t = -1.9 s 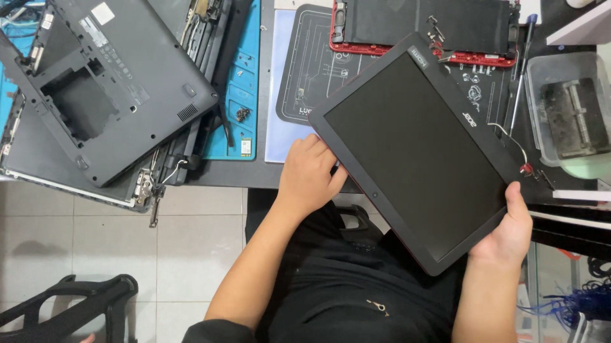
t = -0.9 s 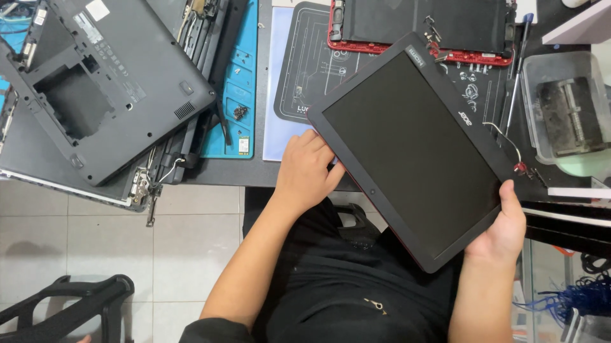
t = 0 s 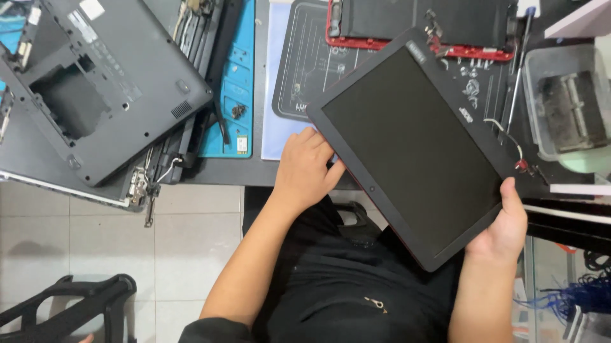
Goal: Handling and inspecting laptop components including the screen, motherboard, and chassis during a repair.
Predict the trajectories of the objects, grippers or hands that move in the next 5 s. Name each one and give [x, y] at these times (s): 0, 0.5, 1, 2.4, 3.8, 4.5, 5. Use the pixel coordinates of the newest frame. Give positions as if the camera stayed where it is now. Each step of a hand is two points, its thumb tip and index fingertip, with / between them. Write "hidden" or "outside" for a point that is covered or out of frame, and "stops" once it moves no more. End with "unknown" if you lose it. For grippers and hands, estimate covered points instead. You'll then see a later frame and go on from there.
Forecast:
Acer laptop screen assembly: [413, 152] [414, 151] [416, 150] [393, 190] stops
left hand: [347, 156]/[342, 147] [347, 156]/[342, 144] [354, 158]/[348, 143] [291, 132]/[293, 116] [316, 125]/[301, 118] [313, 123]/[303, 113] [304, 132]/[285, 102]
right hand: [512, 179]/[484, 160] [512, 179]/[486, 160] [515, 180]/[487, 162] [479, 138]/[464, 125] [477, 138]/[465, 131] [478, 139]/[465, 133] [483, 139]/[466, 130]

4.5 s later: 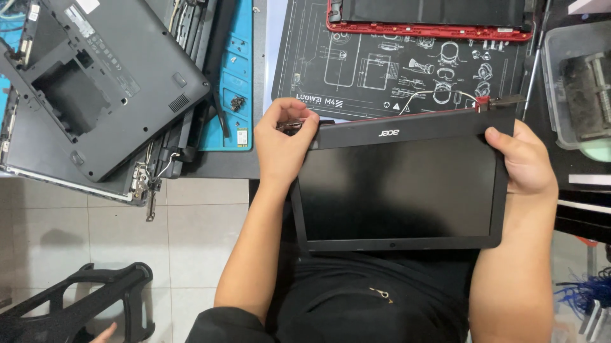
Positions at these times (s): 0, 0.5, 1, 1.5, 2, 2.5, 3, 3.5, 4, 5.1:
Acer laptop screen assembly: [399, 183] [402, 186] [411, 172] [385, 182] [393, 230] [386, 231] [385, 232] [387, 231] [384, 228] [348, 197]
red laptop base with motherboard and battery: [430, 11] [430, 11] [430, 11] [430, 11] [430, 11] [430, 11] [430, 11] [430, 11] [430, 11] outside
left hand: [315, 118]/[305, 108] [305, 128]/[285, 98] [324, 250]/[335, 220] [334, 227]/[331, 202] [324, 261]/[329, 235] [318, 264]/[325, 240] [316, 263]/[323, 240] [318, 261]/[326, 241] [318, 260]/[325, 237] [280, 240]/[290, 220]
right hand: [491, 131]/[477, 125] [496, 132]/[477, 122] [525, 121]/[495, 112] [593, 104]/[494, 114] [499, 138]/[479, 102] [490, 189]/[459, 159] [501, 172]/[491, 137] [501, 166]/[493, 135] [502, 165]/[495, 128] [486, 30]/outside

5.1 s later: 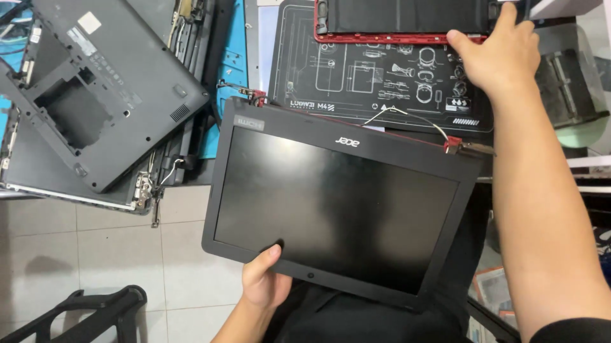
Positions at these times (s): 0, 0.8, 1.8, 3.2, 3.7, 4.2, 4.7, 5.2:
Acer laptop screen assembly: [338, 202] [329, 192] [333, 184] [297, 178] [317, 186] [262, 149] [292, 168] [319, 182]
red laptop base with motherboard and battery: [406, 14] [398, 17] [416, 43] [406, 54] [411, 44] [429, 45] [425, 38] [450, 28]
left hand: [274, 249]/[283, 229] [275, 238]/[285, 222] [297, 224]/[307, 222] [259, 245]/[255, 217] [266, 233]/[279, 226] [251, 233]/[232, 203] [250, 228]/[239, 204] [281, 230]/[272, 207]
right hand: [452, 41]/outside [482, 11]/outside [503, 74]/[499, 54] [469, 99]/[472, 69] [470, 88]/[473, 75] [482, 92]/[480, 81] [494, 66]/[482, 55] [555, 38]/[545, 22]

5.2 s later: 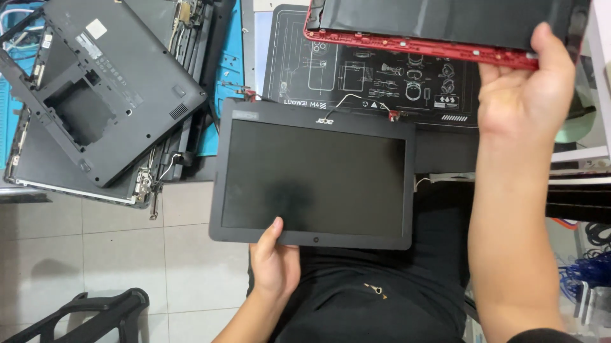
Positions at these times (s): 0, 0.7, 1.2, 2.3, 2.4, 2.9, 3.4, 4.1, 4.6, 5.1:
Acer laptop screen assembly: [315, 174] hidden hidden hidden hidden [361, 101] [359, 102] hidden hidden hidden
red laptop base with motherboard and battery: [439, 21] [363, 152] [358, 148] [352, 148] [352, 149] [354, 172] [360, 172] [364, 164] [361, 164] [352, 162]
left hand: [278, 221]/[269, 199] [300, 199]/[317, 186] [300, 194]/[321, 181] [304, 196]/[324, 188] [302, 197]/[323, 187] [285, 206]/[313, 192] [281, 206]/[308, 186] [277, 224]/[321, 191] [328, 217]/[329, 201] [328, 214]/[331, 203]
right hand: [544, 31]/[534, 15] [452, 200]/[438, 183] [436, 198]/[424, 185] [427, 197]/[413, 183] [425, 196]/[411, 184] [429, 224]/[415, 206] [440, 227]/[422, 215] [436, 222]/[425, 239] [461, 235]/[459, 233] [304, 95]/[301, 86]

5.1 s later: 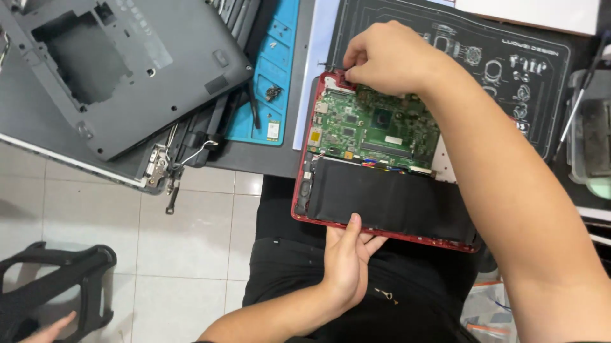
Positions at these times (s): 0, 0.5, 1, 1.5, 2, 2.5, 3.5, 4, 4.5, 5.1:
red laptop base with motherboard and battery: [391, 162] [387, 158] [388, 161] [385, 162] [392, 168] [408, 155] [404, 158] [400, 153] [406, 153] [407, 151]
left hand: [355, 215]/[357, 201] [352, 214]/[355, 198] [353, 213]/[363, 199] [346, 213]/[358, 206] [350, 213]/[362, 205] [360, 207]/[368, 199] [393, 223]/[401, 227] [394, 220]/[402, 223] [403, 223]/[401, 207] [395, 231]/[404, 213]
right hand: [353, 74]/[350, 62] [355, 67]/[353, 67] [350, 76]/[350, 69] [346, 59]/[346, 57] [413, 99]/[411, 74] [471, 240]/[488, 215] [494, 76]/[487, 64] [488, 112]/[501, 87] [439, 232]/[442, 208] [449, 225]/[448, 204]

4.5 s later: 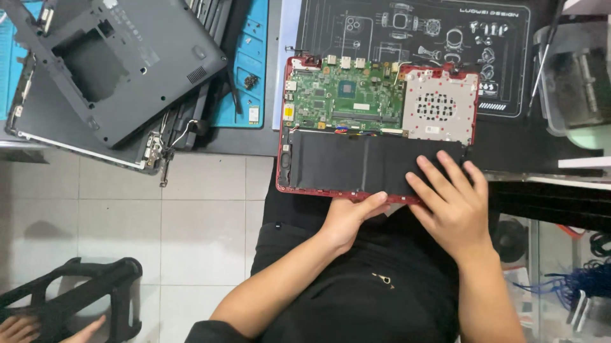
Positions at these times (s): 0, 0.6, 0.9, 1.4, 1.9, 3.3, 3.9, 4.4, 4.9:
red laptop base with motherboard and battery: [378, 131] [378, 129] [372, 125] [379, 130] [383, 132] [386, 124] [390, 125] [392, 130] [385, 130]
left hand: [381, 197]/[381, 184] [374, 204]/[383, 189] [374, 239]/[358, 237] [310, 36]/[295, 48] [289, 110]/[284, 111] [316, 195]/[317, 170] [380, 197]/[395, 180] [377, 199]/[393, 181] [373, 197]/[388, 182]
right hand: [414, 202]/[412, 178] [421, 194]/[416, 172] [421, 191]/[414, 172] [422, 197]/[415, 177] [431, 196]/[422, 172] [418, 194]/[408, 156] [433, 183]/[420, 148] [432, 191]/[420, 156] [421, 190]/[410, 158]

